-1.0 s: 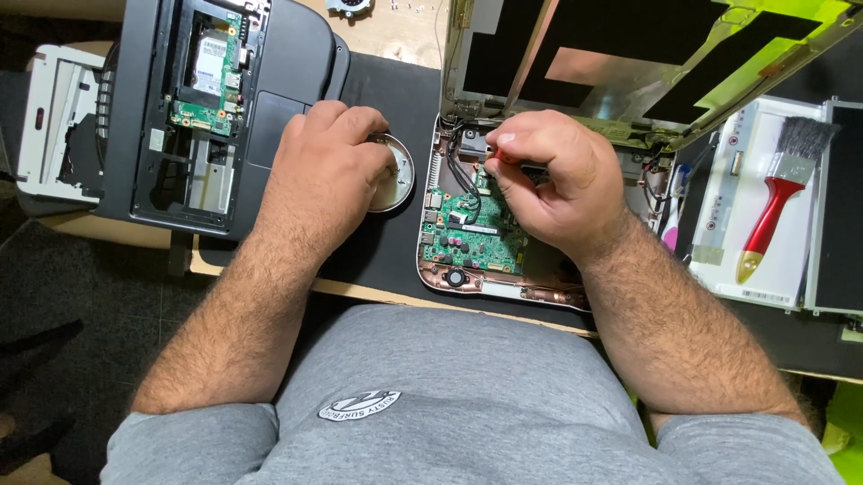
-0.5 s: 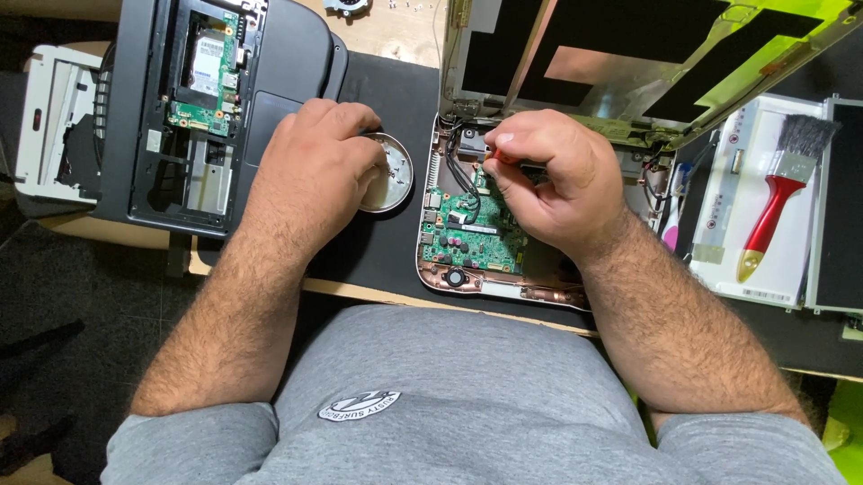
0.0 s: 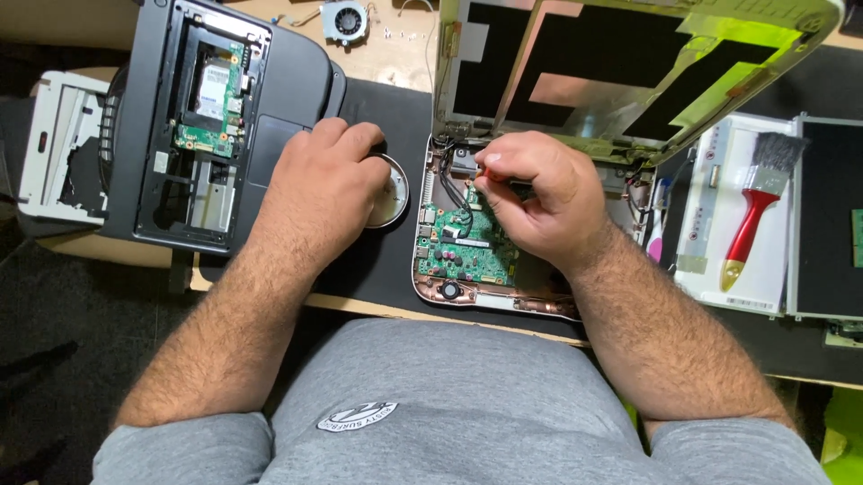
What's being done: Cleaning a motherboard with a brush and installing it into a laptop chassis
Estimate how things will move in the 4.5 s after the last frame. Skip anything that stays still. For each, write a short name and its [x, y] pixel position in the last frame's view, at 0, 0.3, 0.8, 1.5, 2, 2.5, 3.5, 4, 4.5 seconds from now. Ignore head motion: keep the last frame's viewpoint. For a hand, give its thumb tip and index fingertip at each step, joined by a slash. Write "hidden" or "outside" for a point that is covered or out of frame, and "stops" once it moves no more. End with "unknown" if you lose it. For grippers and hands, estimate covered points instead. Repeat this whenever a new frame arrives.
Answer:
red and orange screwdriver: [491, 174] [495, 175] [495, 174] [533, 198] [526, 198] [520, 212] [539, 285] [533, 286] [519, 293]
left hand: [380, 170]/[369, 179] [374, 170]/[368, 179] [362, 167]/[355, 182] [450, 210]/[427, 204] [454, 213]/[432, 210] [452, 223]/[433, 224] [450, 302]/[437, 290] stops
right hand: [474, 173]/[483, 162] [476, 173]/[485, 161] [477, 173]/[486, 161] [542, 216]/[584, 189] [530, 217]/[573, 193] [511, 233]/[557, 201] [531, 291]/[556, 279] [525, 293]/[548, 280] [524, 298]/[527, 294]

